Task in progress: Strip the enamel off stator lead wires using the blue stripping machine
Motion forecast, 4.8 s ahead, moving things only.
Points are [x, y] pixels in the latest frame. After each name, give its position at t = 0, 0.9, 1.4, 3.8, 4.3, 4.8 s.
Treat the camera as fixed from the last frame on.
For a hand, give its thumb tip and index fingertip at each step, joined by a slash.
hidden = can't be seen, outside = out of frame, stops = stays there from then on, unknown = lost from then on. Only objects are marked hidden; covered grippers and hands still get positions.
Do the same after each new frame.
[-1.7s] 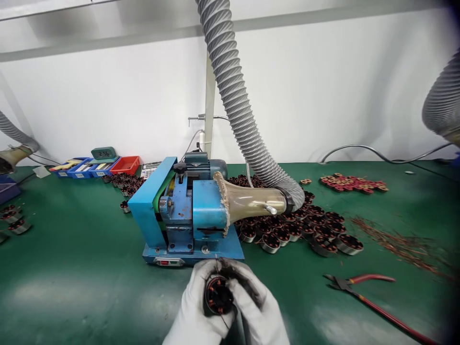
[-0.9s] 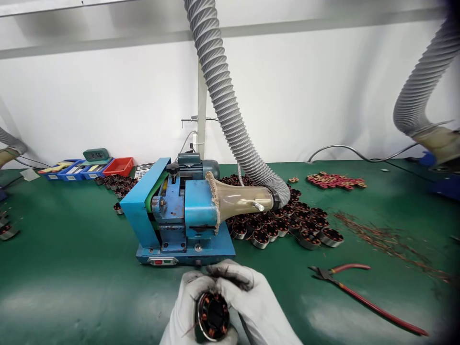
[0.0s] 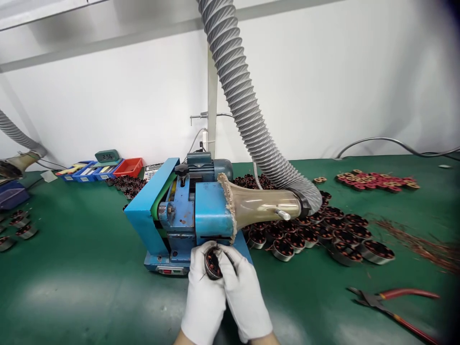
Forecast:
copper-wound stator: [213, 263] [222, 330] hidden [36, 228] stops
copper-wound stator: hidden hidden hidden [153, 223] [148, 226] [153, 307]
left hand: [220, 263]/[215, 246] [227, 328]/[221, 298] unknown
right hand: [219, 249]/[208, 246] [240, 285]/[248, 317] [254, 263]/[252, 255] unknown

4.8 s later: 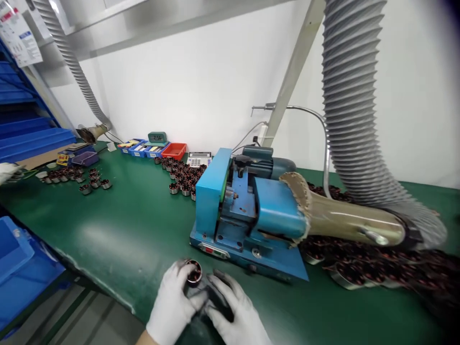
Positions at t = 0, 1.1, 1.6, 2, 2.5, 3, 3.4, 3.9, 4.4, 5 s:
copper-wound stator: [193, 272] [269, 336] outside outside [269, 271] [269, 259] [271, 286] [283, 309] [272, 281] [270, 256]
left hand: [197, 293]/[196, 267] outside/[277, 311] unknown
right hand: [214, 307]/[207, 280] [376, 309]/[333, 287] [379, 298]/[352, 298] [365, 278]/[345, 273] [284, 262]/[274, 250] [284, 248]/[271, 245] [292, 278]/[279, 269] [301, 282]/[290, 271] [286, 263]/[280, 255] [281, 243]/[270, 238]

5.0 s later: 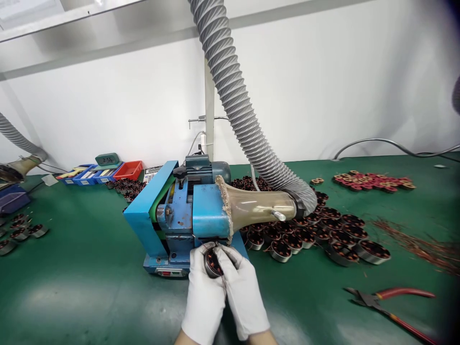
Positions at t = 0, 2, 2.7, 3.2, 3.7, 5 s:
copper-wound stator: [213, 263] [215, 314] [215, 265] [210, 259] [209, 290] outside
left hand: [223, 266]/[214, 247] [227, 314]/[217, 283] [226, 262]/[214, 246] [223, 259]/[210, 243] [220, 277]/[212, 262] [54, 276]/[42, 274]
right hand: [215, 248]/[209, 245] [232, 271]/[230, 266] [218, 251]/[212, 250] [214, 247]/[209, 247] [215, 273]/[209, 269] unknown

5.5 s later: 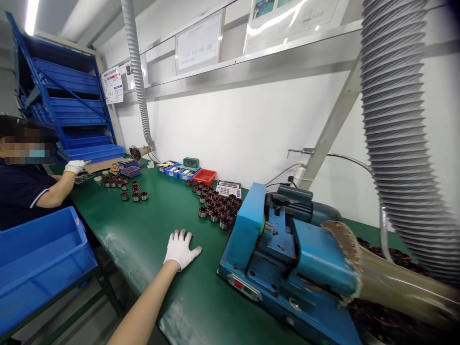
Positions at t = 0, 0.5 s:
left hand: [200, 247]/[191, 234] [212, 268]/[205, 251]

